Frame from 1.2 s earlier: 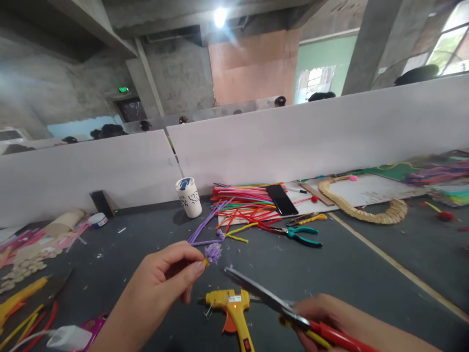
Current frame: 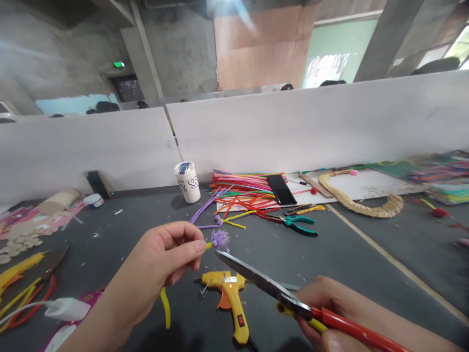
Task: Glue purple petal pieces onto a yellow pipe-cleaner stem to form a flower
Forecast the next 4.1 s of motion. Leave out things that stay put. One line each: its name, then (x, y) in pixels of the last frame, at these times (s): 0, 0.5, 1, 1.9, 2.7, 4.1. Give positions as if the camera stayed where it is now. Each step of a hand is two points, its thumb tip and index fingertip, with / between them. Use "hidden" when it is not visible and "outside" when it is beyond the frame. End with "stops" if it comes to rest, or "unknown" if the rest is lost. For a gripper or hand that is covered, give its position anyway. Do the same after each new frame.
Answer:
right hand: (321, 343)/(333, 343) (323, 350)/(334, 351) (315, 341)/(331, 346) (310, 344)/(337, 346) (307, 344)/(328, 341) (295, 345)/(334, 338)

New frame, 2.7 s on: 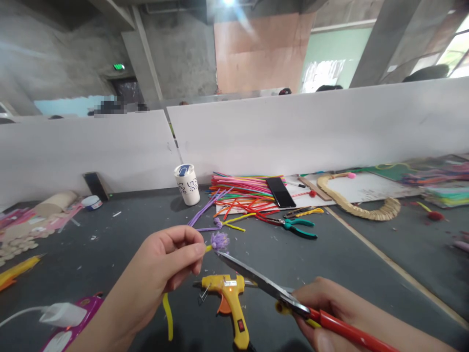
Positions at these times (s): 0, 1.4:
right hand: (309, 349)/(329, 345) (297, 350)/(336, 342)

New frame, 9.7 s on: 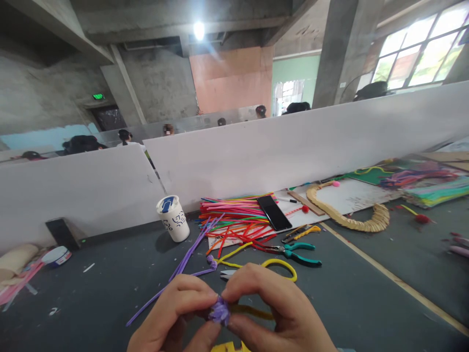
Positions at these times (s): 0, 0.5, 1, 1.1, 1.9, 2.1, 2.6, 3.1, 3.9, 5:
purple pipe-cleaner flower on yellow stem: (219, 312) (219, 309) (211, 304) (209, 300) (212, 274) (191, 281) (153, 321) (195, 330) (193, 337) (186, 304)
right hand: (224, 314)/(223, 310) (229, 315)/(224, 303) (226, 299)/(222, 309) (225, 299)/(222, 311) (221, 295)/(218, 300) (198, 323)/(198, 332) outside (240, 288)/(253, 304) (196, 341)/(190, 335) (202, 316)/(201, 325)

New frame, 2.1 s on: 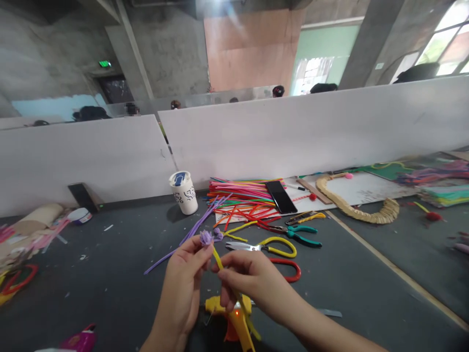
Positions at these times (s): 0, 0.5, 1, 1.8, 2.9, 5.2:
purple pipe-cleaner flower on yellow stem: (207, 240) (177, 264) (209, 277) (208, 282) (198, 260) (247, 291)
left hand: (218, 242)/(215, 242) (187, 270)/(182, 270) (207, 272)/(210, 278) (208, 277)/(213, 287) (212, 269)/(210, 272) unknown
right hand: (215, 271)/(212, 279) outside (245, 254)/(256, 267) (211, 283)/(207, 279) (213, 269)/(212, 277) (257, 282)/(268, 295)

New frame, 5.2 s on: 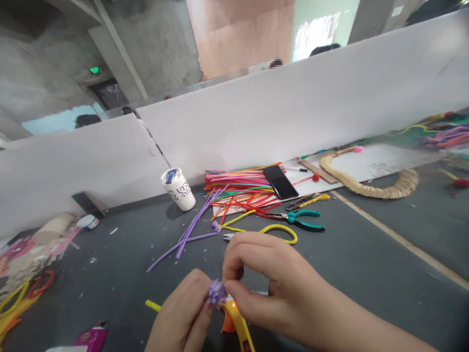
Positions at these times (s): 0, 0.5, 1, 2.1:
purple pipe-cleaner flower on yellow stem: (216, 293) (213, 293) (190, 280) (184, 284)
right hand: (232, 281)/(237, 297) (228, 281)/(232, 290) (223, 289)/(222, 297) (208, 317)/(203, 320)

